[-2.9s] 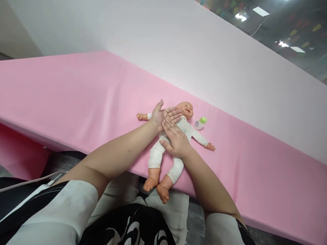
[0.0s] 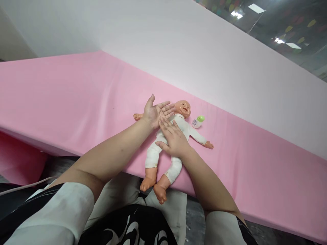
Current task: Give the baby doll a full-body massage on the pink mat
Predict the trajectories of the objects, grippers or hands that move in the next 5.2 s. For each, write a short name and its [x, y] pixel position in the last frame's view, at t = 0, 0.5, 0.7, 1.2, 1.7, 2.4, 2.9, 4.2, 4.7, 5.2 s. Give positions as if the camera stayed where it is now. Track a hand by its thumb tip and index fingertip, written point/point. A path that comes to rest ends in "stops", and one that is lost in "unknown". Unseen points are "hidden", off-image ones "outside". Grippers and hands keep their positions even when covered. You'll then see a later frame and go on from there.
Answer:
baby doll in white suit: [169, 140] [169, 140] [169, 140] [169, 140] [169, 140] [169, 140] [169, 140] [174, 134] stops
left hand: [153, 95]/[169, 100] [166, 102]/[181, 110] [164, 101]/[180, 108] [156, 96]/[173, 103] [160, 100]/[176, 107] [165, 103]/[180, 109] [163, 100]/[172, 108] [171, 127]/[173, 121] [177, 152]/[187, 144] [172, 122]/[172, 117]
right hand: [155, 143]/[158, 121] [156, 139]/[165, 115] [157, 136]/[165, 115] [156, 140]/[159, 120] [157, 136]/[163, 116] [155, 140]/[164, 116] [160, 139]/[159, 125] [186, 132]/[184, 123] [189, 134]/[185, 124] [187, 136]/[183, 128]

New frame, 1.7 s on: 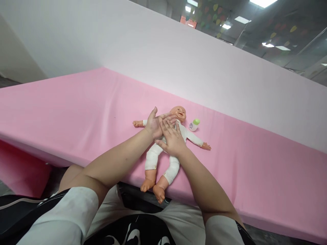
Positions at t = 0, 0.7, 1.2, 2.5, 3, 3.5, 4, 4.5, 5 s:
left hand: [156, 107]/[172, 112] [161, 109]/[175, 115] [159, 108]/[168, 114] [169, 131]/[170, 126] [174, 154]/[183, 146] [169, 127]/[170, 122] [168, 128]/[170, 124] [170, 129]/[171, 124] [175, 159]/[185, 156]
right hand: [155, 140]/[160, 122] [154, 144]/[160, 121] [158, 143]/[157, 130] [184, 135]/[181, 127] [186, 137]/[182, 128] [184, 139]/[180, 132] [165, 165]/[158, 152] [179, 137]/[178, 127] [186, 138]/[180, 127]

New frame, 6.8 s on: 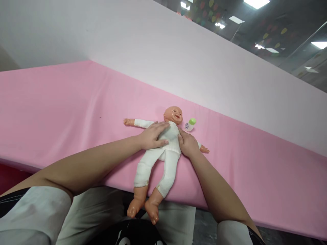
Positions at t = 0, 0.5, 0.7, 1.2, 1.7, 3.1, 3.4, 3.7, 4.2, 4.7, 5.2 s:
left hand: [169, 141]/[170, 124] [171, 164]/[181, 154] [169, 145]/[175, 135] [163, 128]/[166, 124] [163, 128]/[166, 125] [138, 118]/[137, 109] [138, 114]/[137, 111] stops
right hand: [178, 136]/[176, 127] [182, 139]/[177, 130] [182, 139]/[176, 129] [171, 146]/[166, 136] [163, 151]/[161, 135] [205, 139]/[205, 140] [210, 135]/[208, 136] [206, 138]/[204, 136] [204, 137]/[205, 137] [205, 142]/[205, 139] [204, 142]/[204, 139]

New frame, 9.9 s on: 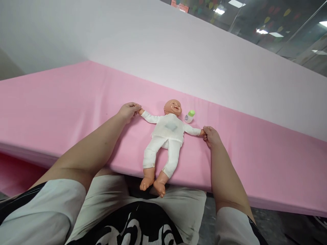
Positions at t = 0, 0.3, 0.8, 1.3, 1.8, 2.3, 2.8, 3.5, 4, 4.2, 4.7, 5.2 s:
left hand: [142, 108]/[139, 108] [140, 106]/[139, 108] [140, 110]/[139, 107] [139, 107]/[139, 108] [142, 110]/[139, 108] [140, 109]/[140, 108] [142, 108]/[140, 108] [147, 112]/[145, 111] [154, 114]/[152, 111] [161, 129]/[168, 122] [150, 112]/[148, 109] [149, 109]/[146, 107]
right hand: [202, 126]/[205, 130] [204, 125]/[204, 130] [202, 131]/[204, 128] [202, 126]/[202, 129] [201, 131]/[204, 129] [202, 127]/[202, 128] [200, 127]/[204, 130] [204, 126]/[204, 124] [197, 124]/[202, 121] [182, 135]/[178, 129] [197, 124]/[201, 121] [198, 123]/[202, 122]

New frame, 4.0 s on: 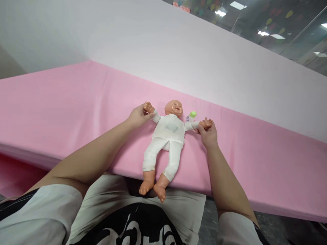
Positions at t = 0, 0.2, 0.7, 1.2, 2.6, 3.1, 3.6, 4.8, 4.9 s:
left hand: [155, 115]/[152, 111] [161, 129]/[168, 123] [151, 112]/[149, 109] [149, 110]/[147, 107] unknown
right hand: [198, 125]/[203, 122] [182, 136]/[179, 130] [199, 125]/[202, 122] [200, 124]/[203, 123] [199, 126]/[207, 121] [183, 134]/[177, 127] [199, 127]/[204, 125] [186, 129]/[185, 122] [193, 126]/[194, 119]

